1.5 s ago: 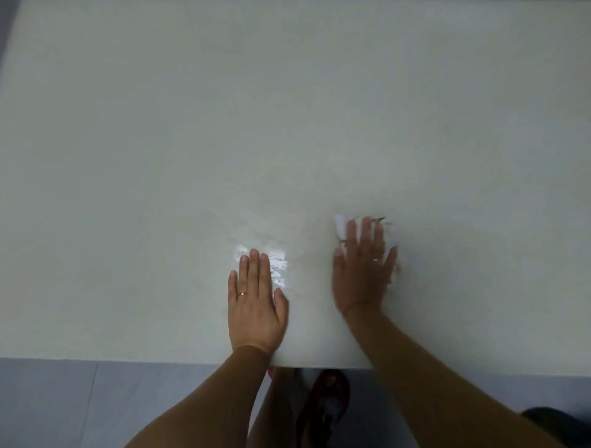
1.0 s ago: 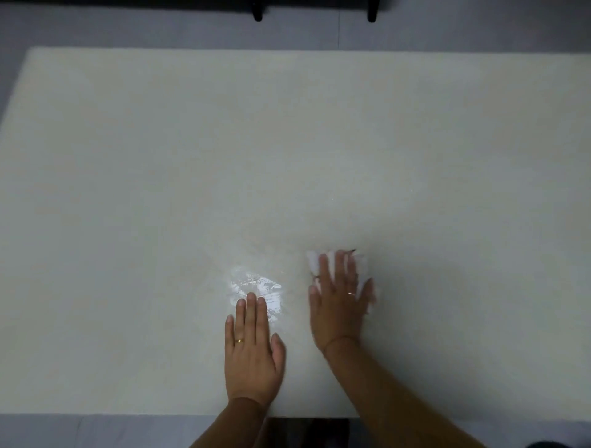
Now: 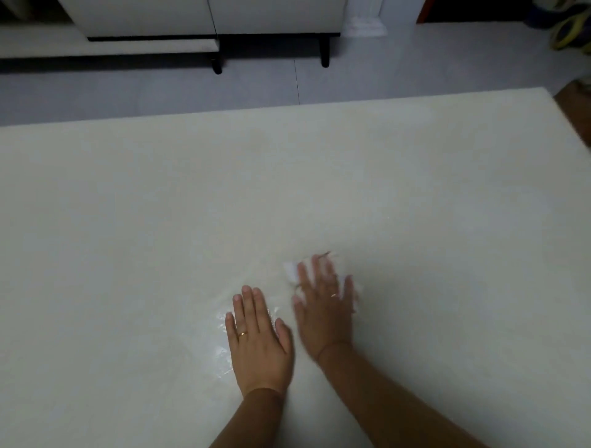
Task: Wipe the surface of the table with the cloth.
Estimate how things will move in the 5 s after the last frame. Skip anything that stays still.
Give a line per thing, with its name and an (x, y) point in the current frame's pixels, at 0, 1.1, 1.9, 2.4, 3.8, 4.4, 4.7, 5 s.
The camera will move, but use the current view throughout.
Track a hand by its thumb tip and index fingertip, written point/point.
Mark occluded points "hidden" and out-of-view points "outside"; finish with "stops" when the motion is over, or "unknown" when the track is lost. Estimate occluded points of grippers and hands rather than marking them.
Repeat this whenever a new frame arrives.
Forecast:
white patterned cloth: (321, 281) (289, 253) (334, 212) (320, 187) (331, 123) (358, 111) (328, 125) (396, 133)
left hand: (275, 320)/(255, 294) (275, 322)/(258, 297) (274, 278)/(255, 255) (284, 221)/(263, 198) (314, 192)/(293, 169) (314, 197)/(293, 173) (315, 198)/(292, 174) (321, 199)/(303, 177)
right hand: (298, 295)/(303, 267) (274, 277)/(271, 249) (309, 220)/(320, 195) (298, 195)/(304, 171) (317, 129)/(319, 112) (346, 119)/(348, 102) (314, 135)/(312, 115) (381, 137)/(389, 119)

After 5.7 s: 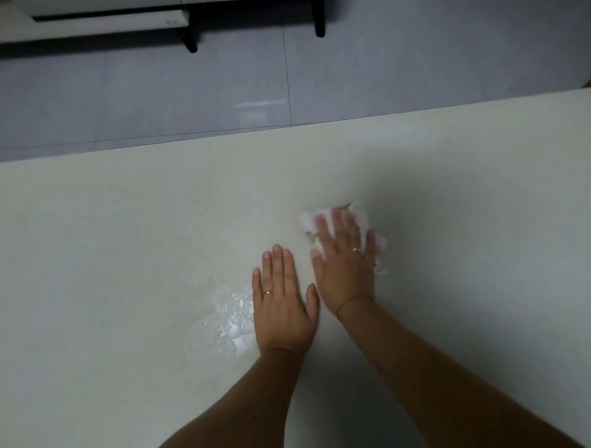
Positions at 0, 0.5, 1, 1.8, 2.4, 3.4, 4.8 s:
white patterned cloth: (342, 233) (362, 263) (366, 301) (417, 340) (408, 404) outside outside
left hand: (308, 283)/(283, 252) (309, 282)/(282, 250) (308, 283)/(281, 250) (347, 393)/(323, 350) (356, 435)/(330, 389) outside/(325, 404) outside
right hand: (318, 246)/(324, 214) (337, 278)/(345, 244) (343, 323)/(345, 285) (386, 354)/(401, 319) (384, 432)/(384, 383) outside outside

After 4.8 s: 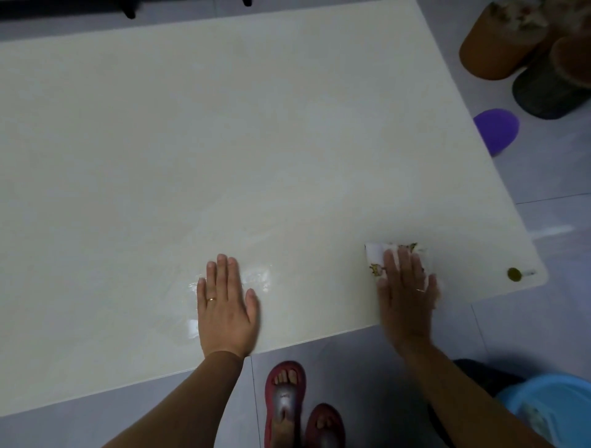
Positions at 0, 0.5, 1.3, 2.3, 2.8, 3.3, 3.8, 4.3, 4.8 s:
white patterned cloth: (400, 270) (338, 304) (383, 278) (436, 255) (414, 216) (388, 189) (361, 166) (341, 141) (330, 117)
left hand: (247, 288)/(227, 259) (258, 290)/(245, 260) (360, 256)/(373, 266) (338, 230)/(318, 207) (337, 229)/(319, 205) (334, 233)/(318, 209) (314, 170)/(295, 149) (297, 151)/(279, 132) (297, 153)/(280, 133)
right hand: (386, 279)/(392, 254) (346, 297)/(337, 295) (402, 270)/(378, 259) (413, 258)/(412, 230) (393, 209)/(401, 184) (369, 179)/(382, 157) (341, 156)/(352, 134) (322, 131)/(335, 110) (312, 108)/(322, 88)

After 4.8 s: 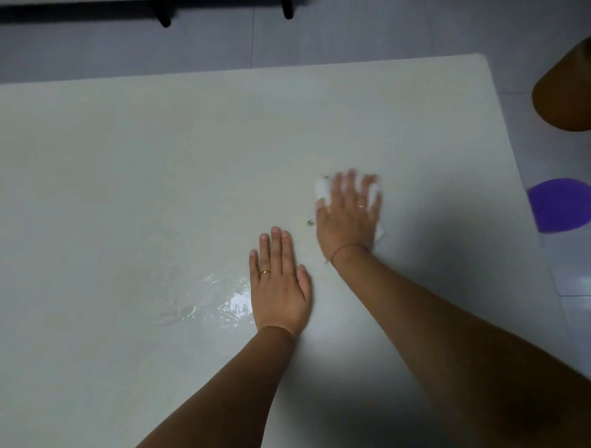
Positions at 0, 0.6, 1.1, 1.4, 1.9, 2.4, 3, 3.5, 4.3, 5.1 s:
white patterned cloth: (348, 212) (333, 183) (327, 151) (362, 127) (362, 97) (414, 87) (398, 140) (411, 199) (454, 272) (508, 389)
left hand: (297, 265)/(281, 232) (296, 265)/(281, 234) (309, 184)/(290, 155) (314, 183)/(291, 156) (313, 186)/(291, 161) (313, 189)/(292, 163) (313, 188)/(290, 160) (374, 281)/(353, 251) stops
right hand: (326, 200)/(344, 174) (310, 187)/(310, 157) (304, 152)/(304, 124) (340, 110)/(362, 92) (344, 80)/(366, 65) (394, 74)/(414, 57) (374, 134)/(393, 109) (386, 193)/(403, 166) (425, 262)/(445, 235) (479, 381)/(491, 340)

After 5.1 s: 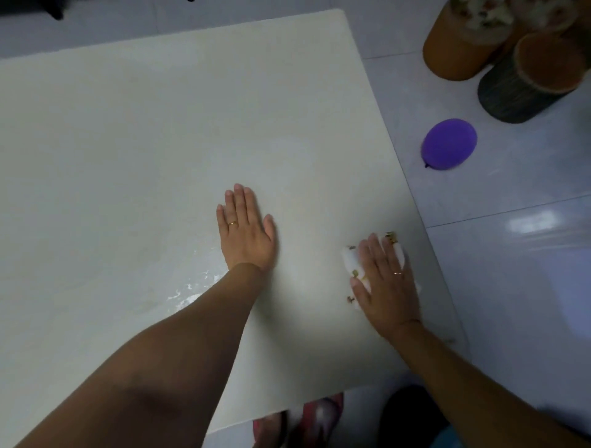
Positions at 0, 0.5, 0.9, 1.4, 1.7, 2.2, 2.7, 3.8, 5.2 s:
white patterned cloth: (380, 275) (431, 319) (424, 309) (402, 240) (348, 224) (333, 180) (326, 147) (323, 63) (377, 161)
left hand: (263, 216)/(242, 190) (299, 283)/(278, 253) (303, 278)/(281, 245) (311, 222)/(288, 193) (308, 223)/(290, 193) (308, 223)/(291, 195) (306, 220)/(289, 196) (289, 125)/(268, 102) (293, 128)/(272, 106)
right hand: (357, 274)/(366, 243) (407, 311)/(422, 282) (396, 303)/(412, 271) (379, 235)/(394, 207) (322, 224)/(338, 192) (308, 183)/(318, 150) (301, 150)/(309, 119) (304, 67)/(305, 40) (354, 160)/(370, 134)

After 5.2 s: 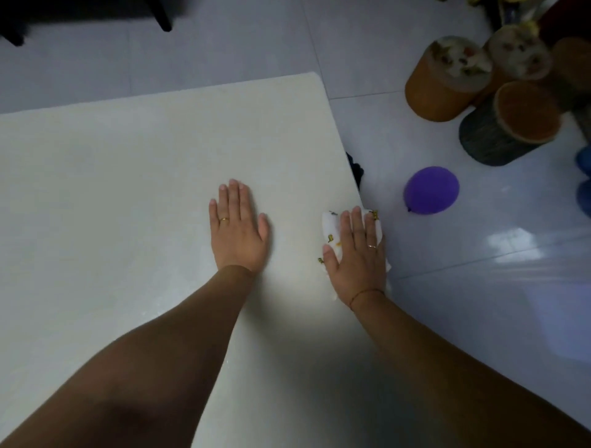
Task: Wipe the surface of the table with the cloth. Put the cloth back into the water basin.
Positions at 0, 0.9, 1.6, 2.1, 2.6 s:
white patterned cloth: (354, 248) outside outside outside outside
left hand: (260, 214)/(237, 186) (329, 384)/(309, 337) outside outside outside
right hand: (328, 246)/(347, 215) outside/(404, 419) outside outside outside

